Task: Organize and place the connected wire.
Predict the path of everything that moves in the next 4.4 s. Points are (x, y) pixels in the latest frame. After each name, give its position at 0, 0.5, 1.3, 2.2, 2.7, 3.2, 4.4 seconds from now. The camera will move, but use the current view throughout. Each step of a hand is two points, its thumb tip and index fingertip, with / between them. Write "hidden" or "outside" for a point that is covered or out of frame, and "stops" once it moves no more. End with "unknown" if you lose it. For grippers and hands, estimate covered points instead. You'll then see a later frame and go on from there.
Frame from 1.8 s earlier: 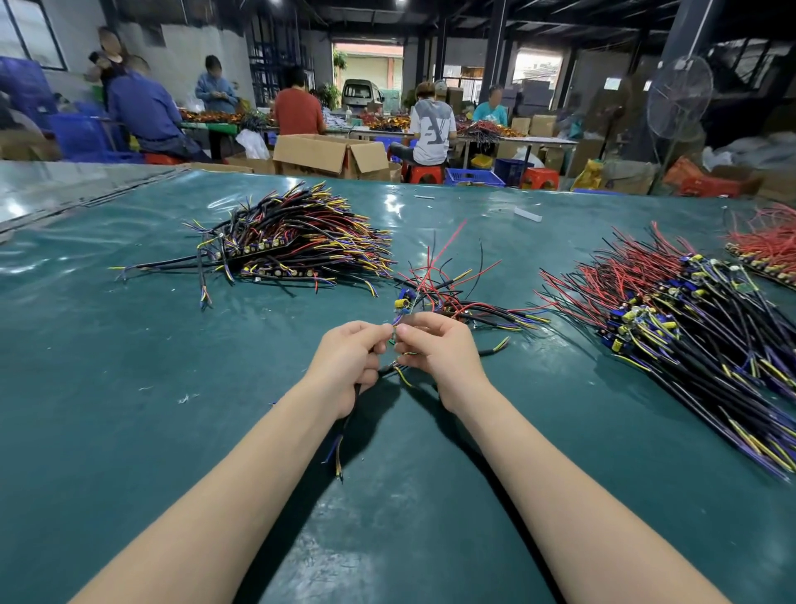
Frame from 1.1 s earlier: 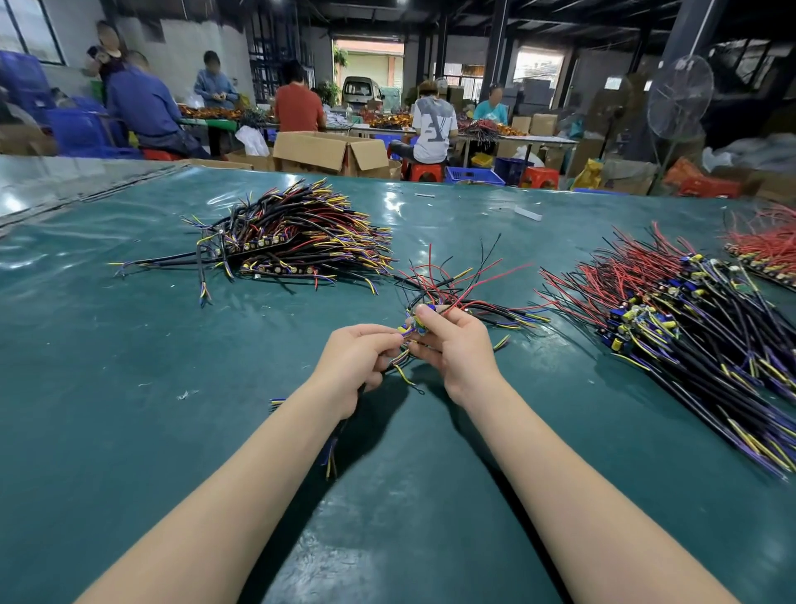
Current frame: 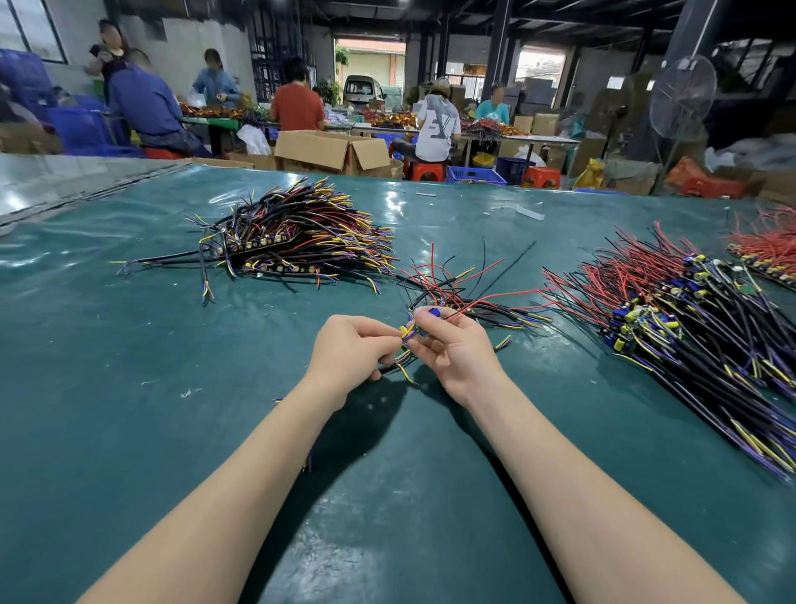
small circuit board with black cable and red and black leads: (414, 328) (417, 325) (418, 330) (406, 313) (411, 334) (417, 314) (411, 330)
left hand: (394, 343)/(407, 339) (406, 330)/(415, 332) (405, 337)/(408, 343) (402, 323)/(410, 334) (404, 347)/(403, 356) (400, 332)/(413, 340) (395, 336)/(403, 347)
right hand: (411, 310)/(422, 312) (414, 306)/(420, 309) (413, 310)/(416, 315) (396, 317)/(402, 320) (396, 324)/(403, 327) (405, 310)/(410, 317) (403, 321)/(412, 327)

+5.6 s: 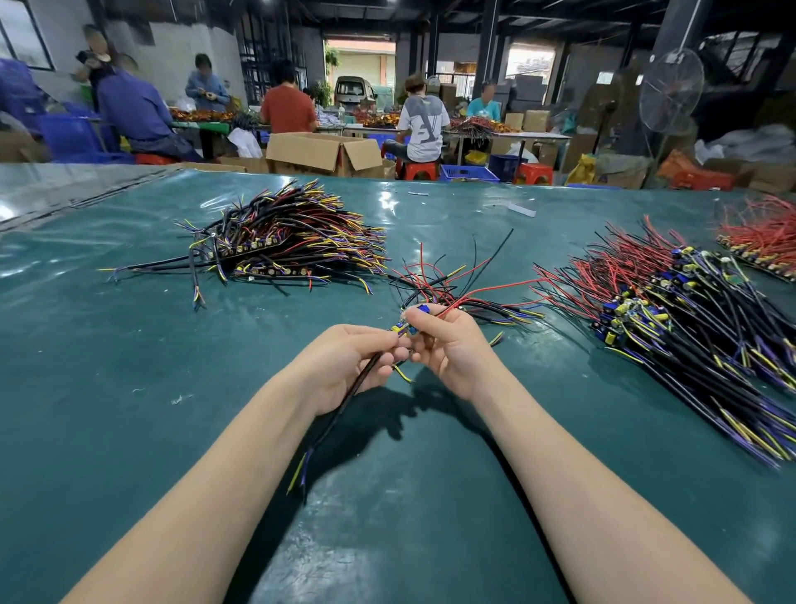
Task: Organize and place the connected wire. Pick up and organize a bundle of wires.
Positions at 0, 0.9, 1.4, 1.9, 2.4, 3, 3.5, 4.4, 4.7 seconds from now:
small circuit board with black cable and red and black leads: (408, 323) (406, 311) (409, 307) (416, 307) (445, 298) (476, 308) stops
left hand: (398, 337)/(412, 344) (396, 333)/(403, 342) (393, 326)/(401, 331) (410, 321)/(412, 325) (414, 340)/(423, 353) (398, 358)/(408, 375) (406, 367)/(418, 390) (427, 355)/(436, 381) (430, 353)/(442, 378)
right hand: (400, 313)/(405, 318) (396, 312)/(402, 322) (395, 309)/(389, 316) (404, 301)/(397, 306) (441, 285)/(436, 303) (479, 291)/(471, 305) stops

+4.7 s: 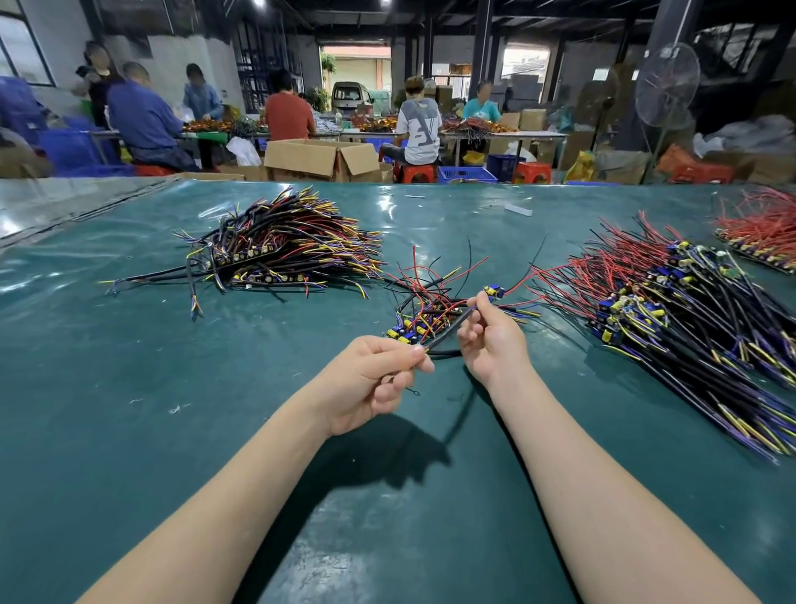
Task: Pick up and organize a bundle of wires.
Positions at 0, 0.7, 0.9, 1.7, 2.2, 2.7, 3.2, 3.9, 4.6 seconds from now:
small circuit board with black cable and red and black leads: (474, 309) (478, 306) (476, 301) (407, 314) (434, 315) (448, 311) (465, 314) (468, 318) (387, 343)
left hand: (424, 356)/(436, 380) (429, 361)/(434, 382) (429, 355)/(439, 377) (393, 323)/(391, 363) (410, 337)/(396, 385) (409, 341)/(391, 388) (440, 376)/(417, 412) (431, 402)/(432, 423) (377, 320)/(388, 328)
right hand: (474, 291)/(468, 303) (478, 288)/(472, 299) (474, 287)/(466, 296) (397, 307)/(391, 323) (429, 299)/(423, 314) (448, 294)/(441, 307) (466, 294)/(459, 305) (467, 296)/(462, 305) (369, 340)/(385, 363)

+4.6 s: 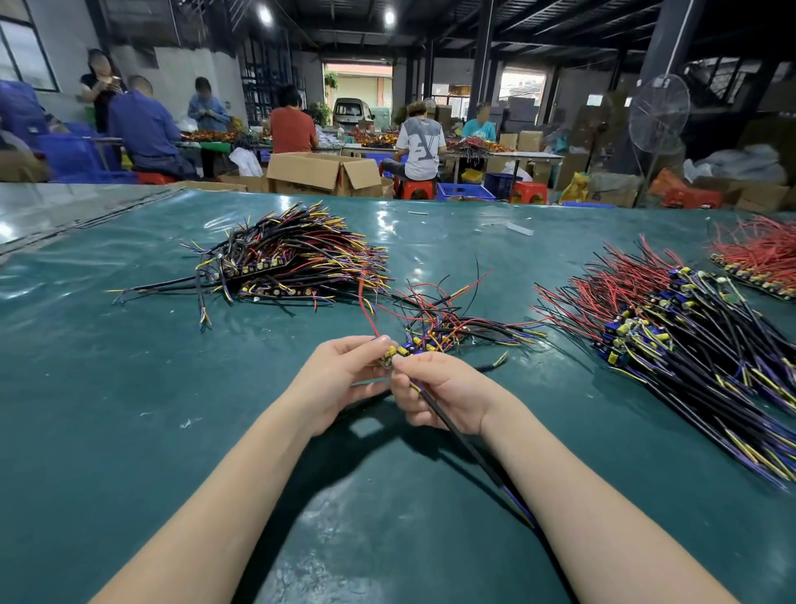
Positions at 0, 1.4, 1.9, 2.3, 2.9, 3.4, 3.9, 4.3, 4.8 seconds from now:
small circuit board with black cable and red and black leads: (400, 362) (317, 325) (352, 325) (383, 327) (634, 328) hidden hidden hidden hidden
strip of circuit boards with a bundle of wires: (433, 333) (433, 333) (433, 333) (433, 333) (433, 333) (433, 334) (386, 351) (395, 351) (421, 340)
left hand: (391, 339)/(402, 347) (294, 310)/(292, 312) (340, 309)/(335, 309) (374, 320)/(378, 322) (376, 358)/(380, 347) (378, 386)/(391, 365) (363, 372)/(345, 357) (384, 371)/(361, 364) (403, 394)/(407, 363)
right hand: (383, 359)/(401, 382) (426, 334)/(446, 356) (431, 296)/(421, 293) (380, 320)/(371, 310) (623, 324)/(625, 309) (439, 354)/(433, 344) (391, 379)/(371, 372) (418, 359)/(404, 352) (420, 312)/(408, 320)

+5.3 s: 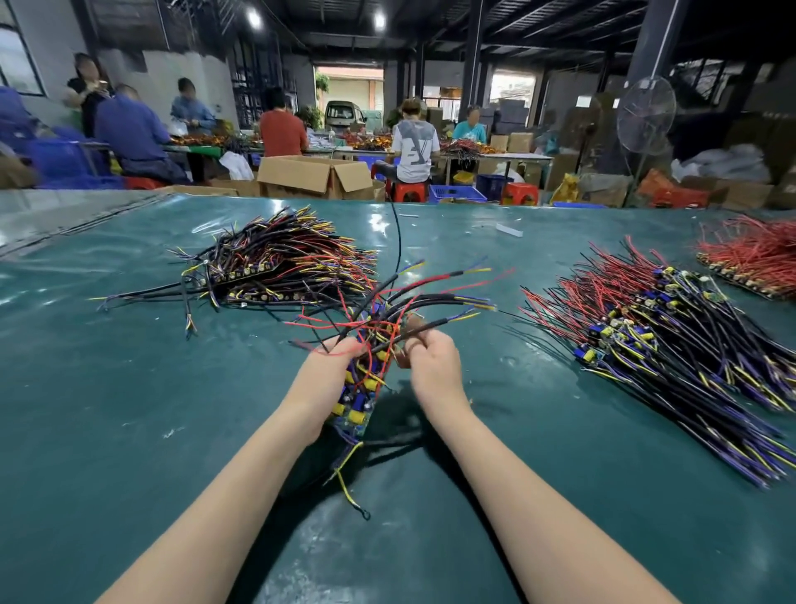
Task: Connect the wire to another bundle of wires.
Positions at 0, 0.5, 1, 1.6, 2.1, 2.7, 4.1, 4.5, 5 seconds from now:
strip of circuit boards with a bundle of wires: (371, 361) (394, 373) (395, 373) (410, 362) (424, 365) (429, 364) (430, 366) (426, 369) (431, 363)
left hand: (359, 343)/(369, 351) (383, 345)/(386, 346) (382, 345)/(383, 350) (404, 346)/(398, 349) (415, 352)/(414, 351) (430, 311)/(409, 349) (433, 310)/(403, 361) (426, 310)/(398, 356) (416, 312)/(404, 353)
right hand: (411, 340)/(392, 327) (405, 329)/(391, 332) (406, 327)/(389, 328) (427, 321)/(416, 322) (437, 323)/(421, 327) (434, 319)/(416, 319) (439, 322)/(432, 321) (441, 318)/(439, 320) (433, 320)/(428, 323)

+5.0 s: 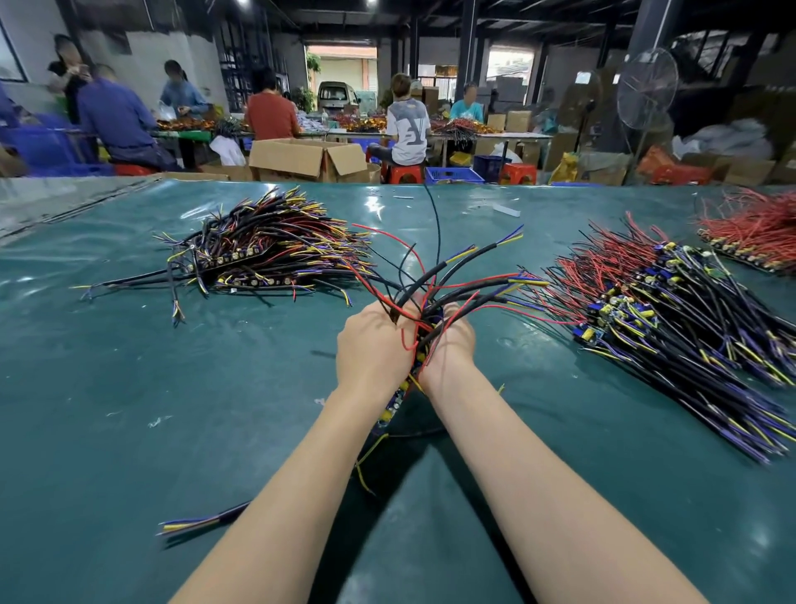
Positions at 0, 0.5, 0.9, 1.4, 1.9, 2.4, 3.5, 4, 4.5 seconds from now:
strip of circuit boards with a bundle of wires: (423, 341) (425, 337) (425, 336) (421, 336) (422, 338) (425, 340) (459, 347) (426, 340) (447, 334)
short strip of circuit boards with wires: hidden hidden hidden hidden hidden hidden (266, 327) (255, 343) (255, 343)
left hand: (409, 290)/(397, 333) (413, 279)/(398, 331) (416, 278)/(413, 342) (411, 273)/(391, 333) (413, 275)/(391, 335) (411, 280)/(399, 333) (259, 297)/(256, 305) (388, 347)/(361, 319) (365, 367)/(365, 371)
right hand: (427, 299)/(421, 302) (429, 290)/(429, 289) (436, 289)/(435, 292) (437, 281)/(427, 290) (436, 277)/(424, 294) (436, 284)/(426, 297) (500, 292)/(491, 312) (451, 285)/(422, 311) (480, 286)/(470, 310)

